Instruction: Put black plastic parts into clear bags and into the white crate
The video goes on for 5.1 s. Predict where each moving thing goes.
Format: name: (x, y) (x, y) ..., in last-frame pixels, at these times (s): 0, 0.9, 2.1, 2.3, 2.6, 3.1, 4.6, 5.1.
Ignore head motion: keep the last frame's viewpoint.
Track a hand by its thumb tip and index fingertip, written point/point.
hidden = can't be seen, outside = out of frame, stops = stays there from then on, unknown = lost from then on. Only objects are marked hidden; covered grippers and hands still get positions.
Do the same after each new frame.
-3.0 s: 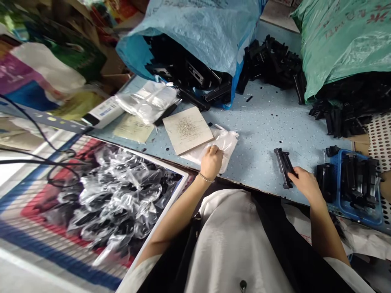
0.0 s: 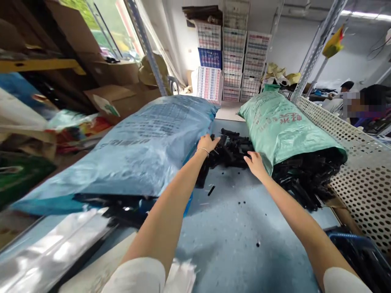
bunch of black plastic parts: (229, 151) (228, 195) (218, 192) stops
left hand: (220, 140)/(211, 137) (228, 176)/(220, 163) unknown
right hand: (244, 158)/(245, 154) (248, 191)/(245, 176) unknown

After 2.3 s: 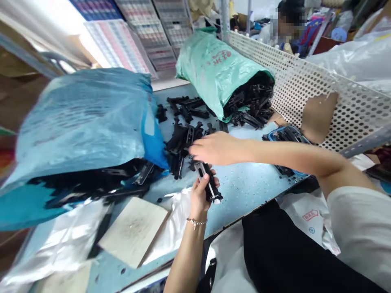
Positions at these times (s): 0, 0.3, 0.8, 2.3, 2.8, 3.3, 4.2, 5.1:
black plastic part: (208, 181) (217, 187) (215, 178) (238, 179) stops
black plastic part: hidden hidden hidden hidden (204, 190) (193, 179) (189, 181) (211, 189)
left hand: (209, 174)/(211, 170) (221, 178)/(223, 179) (215, 168)/(218, 169) unknown
right hand: (196, 161)/(197, 159) (222, 170)/(222, 166) (223, 194)/(228, 193) (209, 155)/(215, 160) (214, 168)/(222, 167) (212, 198)/(222, 198) (210, 196)/(220, 199) (201, 175)/(201, 171)

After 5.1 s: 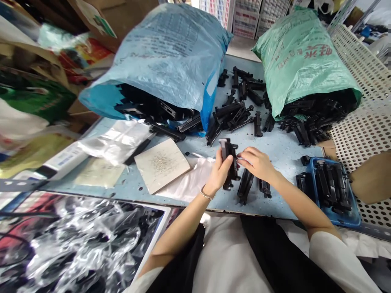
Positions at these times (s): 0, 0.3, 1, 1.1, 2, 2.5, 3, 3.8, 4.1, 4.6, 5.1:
black plastic part: (229, 163) (237, 170) (237, 170) (237, 169) (228, 162) (248, 183) stops
black plastic part: (258, 124) (258, 124) (258, 124) (258, 124) (258, 124) (252, 133) (246, 171) (228, 176) (233, 180) hidden hidden
black plastic part: (269, 122) (269, 122) (269, 122) (269, 122) (269, 122) (269, 122) (269, 122) (271, 121) (269, 122) (247, 160) (238, 168)
left hand: (231, 155)/(229, 147) (242, 166)/(234, 152) (242, 164)/(237, 158) (242, 166)/(235, 155) (230, 154)/(229, 156) (237, 156)/(233, 148) (249, 165)/(247, 154) (224, 169)/(224, 161) (229, 172)/(228, 162) (254, 159)/(247, 148) (244, 170)/(236, 154)
right hand: (236, 161)/(236, 156) (243, 157)/(246, 162) (245, 158)/(247, 167) (246, 154)/(245, 168) (234, 172)/(238, 180) (254, 146)/(254, 145) (254, 151)/(252, 160) (259, 124)/(258, 129) (265, 123)/(262, 127) (260, 162)/(258, 157) (248, 155)/(248, 164)

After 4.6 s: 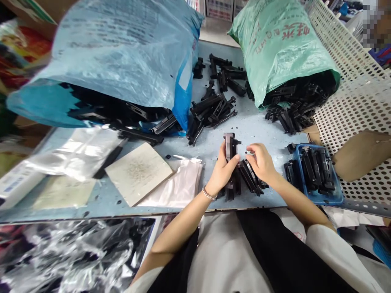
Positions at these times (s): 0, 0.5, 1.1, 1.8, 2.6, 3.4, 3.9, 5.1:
black plastic part: (260, 179) (260, 179) (260, 179) (260, 179) (258, 166) stops
black plastic part: (230, 157) (219, 169) (217, 170) (213, 171) (213, 174) (195, 187) (186, 196) (92, 271)
clear plastic bag: hidden hidden hidden hidden hidden (186, 178) (184, 178) (138, 232)
left hand: (238, 155)/(231, 144) (228, 168)/(219, 151) (227, 167)/(220, 156) (223, 161)/(216, 155) (207, 162)/(218, 167) (183, 181)/(181, 186) (169, 187)/(177, 175) (141, 260)/(149, 241)
right hand: (245, 158)/(243, 153) (231, 152)/(233, 161) (226, 161)/(235, 161) (229, 156)/(232, 159) (249, 174)/(250, 165) (216, 191)/(213, 188) (208, 191)/(199, 201) (199, 224)/(192, 210)

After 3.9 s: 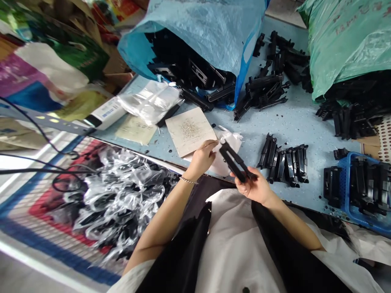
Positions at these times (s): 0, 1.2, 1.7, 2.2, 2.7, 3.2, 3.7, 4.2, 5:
black plastic part: (279, 164) (279, 164) (279, 164) (279, 164) (279, 164) (279, 164) (279, 164) (275, 163) (239, 159)
black plastic part: (267, 152) (267, 152) (268, 152) (259, 147) (233, 161) (234, 164) (180, 195) hidden hidden
black plastic part: (236, 162) (190, 184) hidden hidden hidden hidden hidden hidden hidden
clear plastic bag: (224, 150) (192, 177) hidden hidden hidden hidden hidden hidden hidden
clear plastic bag: hidden hidden hidden (226, 150) (225, 147) (226, 148) (185, 184) hidden hidden
left hand: (211, 153)/(219, 144) (193, 200)/(198, 189) (173, 177)/(171, 179) (222, 151)/(219, 154) (212, 158)/(219, 144) (216, 164)/(222, 145) (180, 200)/(187, 188) (209, 161)/(211, 158) (216, 151)/(218, 151)
right hand: (245, 168)/(235, 174) (239, 191)/(233, 178) (266, 157)/(269, 157) (259, 161)/(259, 163) (239, 170)/(232, 174) (236, 171)/(233, 176) (245, 186)/(240, 180) (277, 173)/(284, 168) (241, 166)/(239, 166)

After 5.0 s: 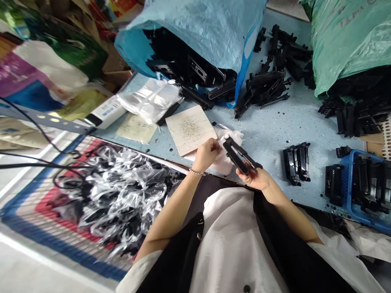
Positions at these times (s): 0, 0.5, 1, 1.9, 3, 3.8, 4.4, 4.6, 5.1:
black plastic part: (304, 161) (304, 161) (304, 161) (304, 161) (304, 161) (304, 161) (304, 161) (302, 160) (293, 160)
black plastic part: (291, 165) (291, 165) (291, 165) (286, 170) (234, 162) (206, 179) hidden hidden hidden
black plastic part: (240, 157) (239, 160) (247, 167) hidden hidden hidden hidden hidden hidden
clear plastic bag: hidden hidden hidden hidden (226, 147) (213, 167) hidden hidden hidden
left hand: (217, 149)/(218, 149) (224, 162)/(233, 147) (230, 171)/(237, 157) (188, 161)/(188, 163) (221, 158)/(232, 150) (209, 192)/(213, 183) (149, 160)/(147, 160) (184, 158)/(186, 157) (227, 151)/(223, 152)
right hand: (242, 164)/(240, 165) (236, 164)/(233, 165) (242, 168)/(240, 170) (288, 163)/(288, 161) (236, 169)/(239, 169) (238, 183)/(234, 174) (279, 165)/(276, 161) (302, 159)/(306, 153) (307, 157)/(292, 147)

